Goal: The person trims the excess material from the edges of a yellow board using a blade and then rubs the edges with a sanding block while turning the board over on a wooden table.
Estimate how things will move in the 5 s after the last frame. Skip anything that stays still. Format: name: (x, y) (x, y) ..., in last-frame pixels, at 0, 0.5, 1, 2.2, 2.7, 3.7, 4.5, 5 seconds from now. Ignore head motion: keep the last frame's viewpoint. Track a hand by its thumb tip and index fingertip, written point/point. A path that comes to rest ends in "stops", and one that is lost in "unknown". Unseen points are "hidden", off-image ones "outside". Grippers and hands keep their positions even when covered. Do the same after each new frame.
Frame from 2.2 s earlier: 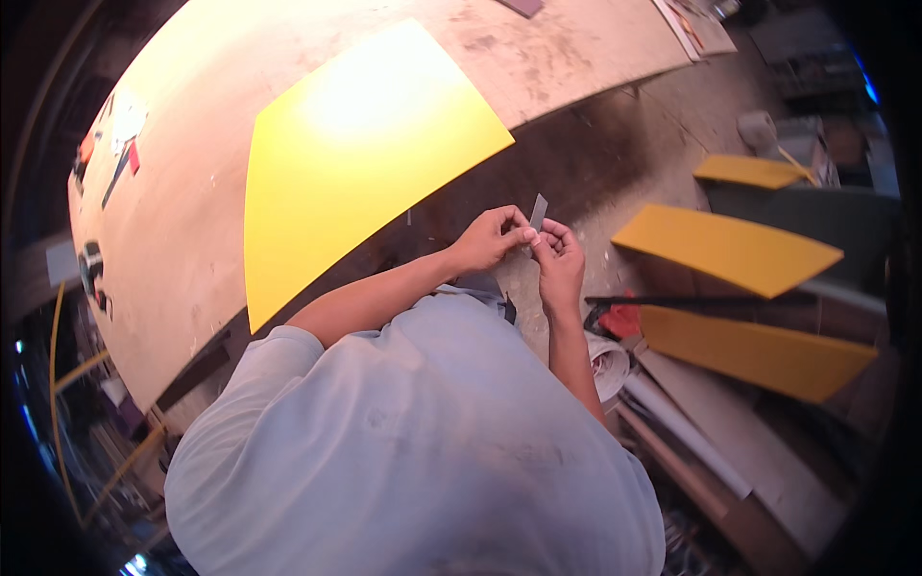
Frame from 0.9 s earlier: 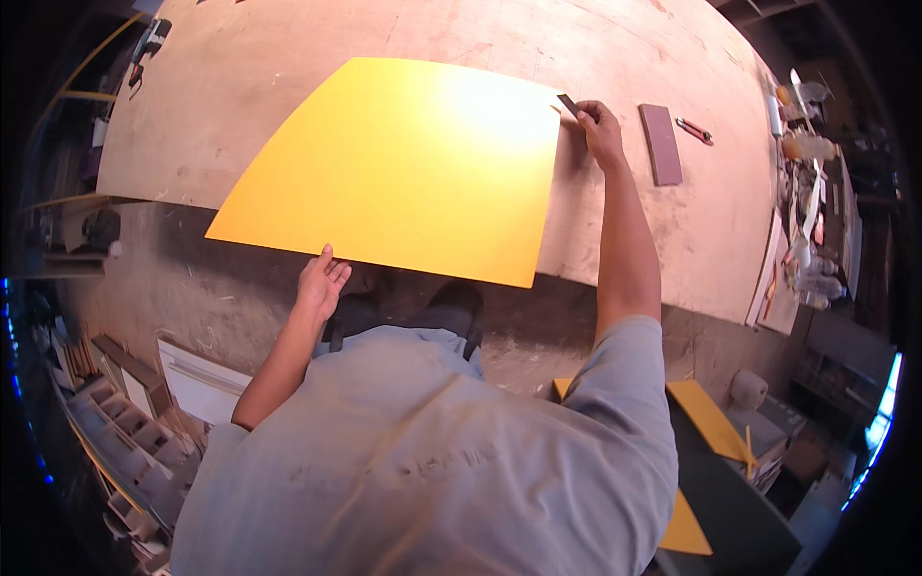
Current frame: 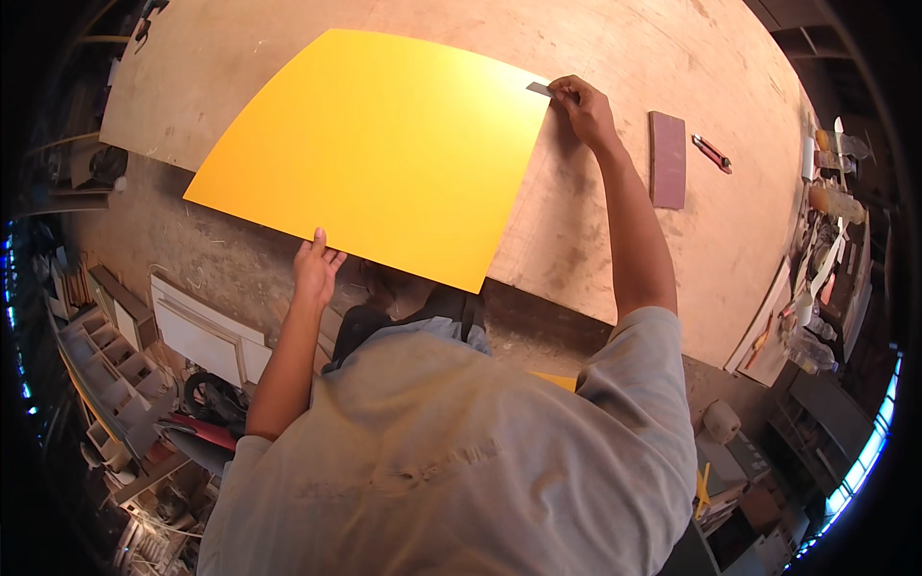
large yellow board: (386, 151) (371, 165) (363, 172) (379, 146) (349, 149) (236, 177) stops
thin metal blade: (543, 91) (514, 176) (482, 258) (487, 273) (438, 258) (217, 193) (204, 190) (188, 191)
left hand: (318, 228)/(327, 222) (322, 220)/(332, 215) (332, 216)/(341, 216) (187, 184)/(195, 196) (202, 183)/(207, 182) (189, 191)/(214, 187) (191, 192)/(211, 191) (185, 198)/(202, 199)
right hand: (559, 91)/(555, 87) (530, 184)/(527, 176) (497, 270)/(497, 263) (488, 290)/(494, 284) (434, 276)/(441, 269) (214, 210)/(219, 205) (199, 206)/(204, 201) (185, 209)/(188, 204)

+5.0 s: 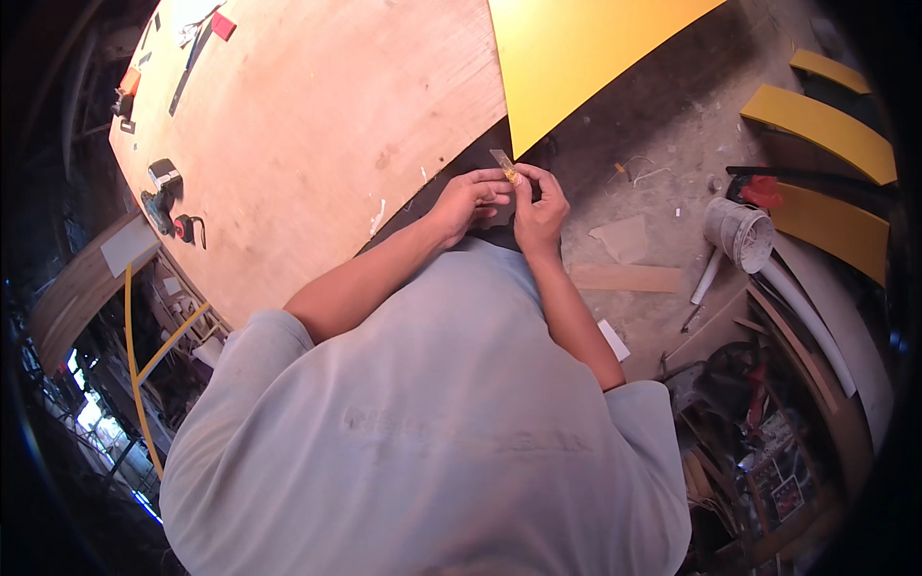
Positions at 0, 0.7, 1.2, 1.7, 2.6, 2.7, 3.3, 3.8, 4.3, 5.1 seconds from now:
large yellow board: (576, 36) outside outside outside outside outside (547, 28) (559, 13) (566, 2) outside
thin metal blade: (503, 161) (665, 241) (665, 148) (644, 31) hidden hidden outside outside outside outside
left hand: (493, 189)/(506, 175) (522, 180)/(516, 130) (517, 29)/(475, 0) outside outside outside (639, 95)/(629, 88) (632, 92)/(625, 89) (624, 86)/(623, 87) (633, 88)/(623, 91)
right hand: (523, 179)/(520, 170) (661, 245)/(660, 244) (679, 68)/(673, 68) (644, 30)/(638, 34) unknown

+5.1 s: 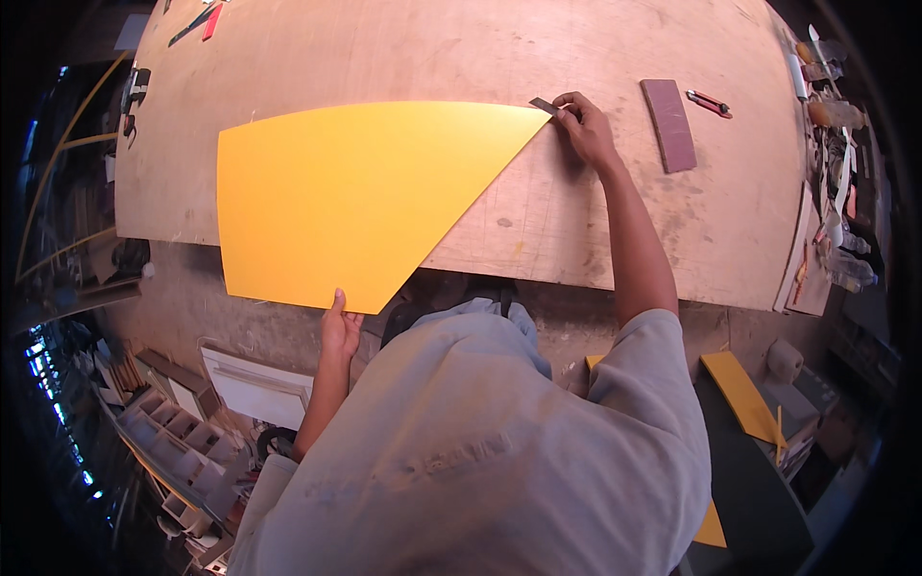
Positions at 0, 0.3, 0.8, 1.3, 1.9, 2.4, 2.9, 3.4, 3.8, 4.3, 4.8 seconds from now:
large yellow board: (353, 194) (353, 195) (350, 195) (344, 200) (317, 226) (317, 220) (320, 218) (297, 229) (292, 231) (270, 239) (264, 236)
thin metal blade: (546, 107) (543, 105) (535, 115) (489, 166) (393, 276) (382, 293) (385, 293) (395, 296) (376, 295) (274, 287) (248, 284)
left hand: (337, 289)/(344, 283) (337, 289)/(344, 282) (338, 288)/(344, 281) (304, 287)/(314, 282) (309, 281)/(316, 278) (307, 279)/(313, 277) (239, 273)/(245, 272) (243, 277)/(250, 276) (238, 265)/(247, 267) stops
right hand: (562, 112)/(558, 103) (562, 111)/(555, 104) (552, 120)/(547, 113) (506, 173)/(503, 165) (408, 287)/(407, 281) (396, 304)/(395, 298) (395, 308)/(396, 300) (395, 312)/(401, 306) (376, 311)/(382, 305) (274, 302)/(277, 297) (247, 298)/(251, 294)

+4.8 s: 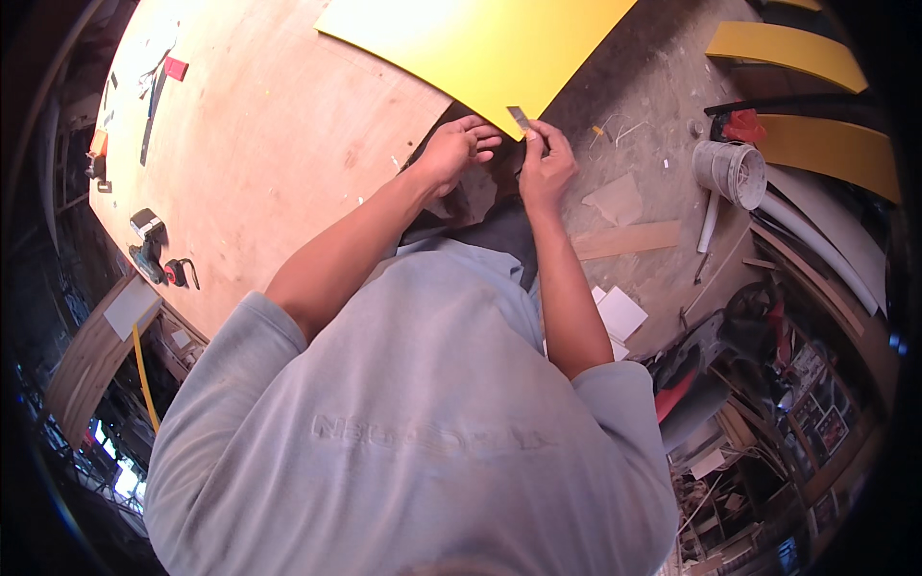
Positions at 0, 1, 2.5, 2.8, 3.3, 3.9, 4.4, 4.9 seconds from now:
large yellow board: (490, 32) (479, 23) outside outside outside outside outside outside
thin metal blade: (520, 120) (605, 201) (603, 5) (602, 4) (604, 3) (613, 0) outside outside
left hand: (477, 145)/(494, 122) (475, 168)/(472, 136) outside stops
right hand: (536, 133)/(534, 125) (609, 205)/(613, 200) (610, 4)/(610, 2) (611, 5)/(606, 2) (610, 3)/(606, 2) (616, 0)/outside outside outside

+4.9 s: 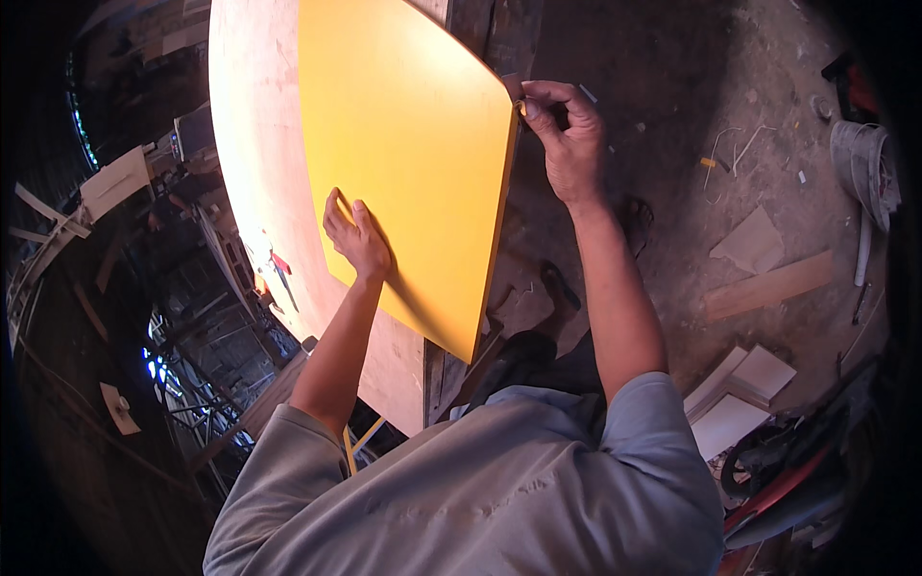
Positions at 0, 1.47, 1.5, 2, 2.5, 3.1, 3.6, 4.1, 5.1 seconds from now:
large yellow board: (406, 161) (421, 227) (421, 227) (421, 224) (425, 228) (397, 361) (397, 361) (396, 348) (433, 224)
thin metal blade: (519, 98) (477, 324) (476, 324) (474, 338) (497, 338) (522, 338) (495, 348) (504, 347) (506, 332)
left hand: (358, 203)/(334, 193) (356, 173)/(329, 165) (355, 174)/(328, 165) (355, 172)/(331, 165) (357, 172)/(340, 163) (469, 336)/(477, 329) (457, 346)/(453, 332) (474, 322)/(491, 328) (377, 235)/(354, 199)
right hand: (524, 104)/(523, 90) (484, 324)/(480, 325) (483, 324)/(480, 325) (481, 336)/(477, 339) (583, 313)/(584, 308) (525, 342)/(525, 339) (504, 349)/(504, 340) (504, 352)/(508, 346) (513, 340)/(518, 335)

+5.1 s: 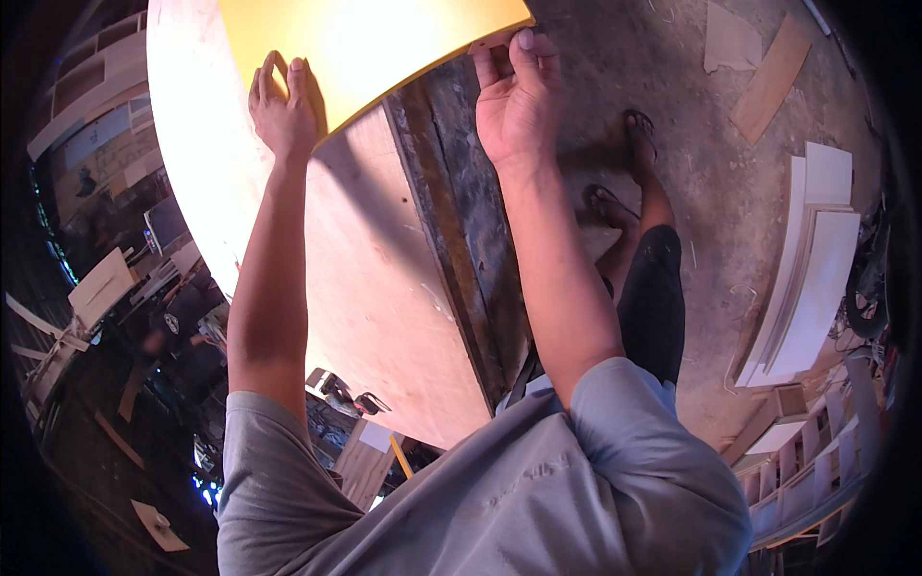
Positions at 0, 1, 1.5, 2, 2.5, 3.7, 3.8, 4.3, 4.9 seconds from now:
large yellow board: (367, 36) (364, 33) (376, 31) outside outside outside outside hidden outside
thin metal blade: (507, 37) (534, 27) (551, 18) (572, 36) outside hidden hidden hidden hidden
left hand: (300, 60)/(273, 54) (301, 61)/(274, 54) (290, 60)/(249, 92) (301, 80)/(286, 114) (289, 41)/(320, 76) outside/(371, 27) outside/(393, 26) outside (345, 63)/(395, 73)
right hand: (524, 38)/(529, 39) (524, 36)/(537, 31) (535, 31)/(549, 25) (559, 43)/(567, 35) outside unknown

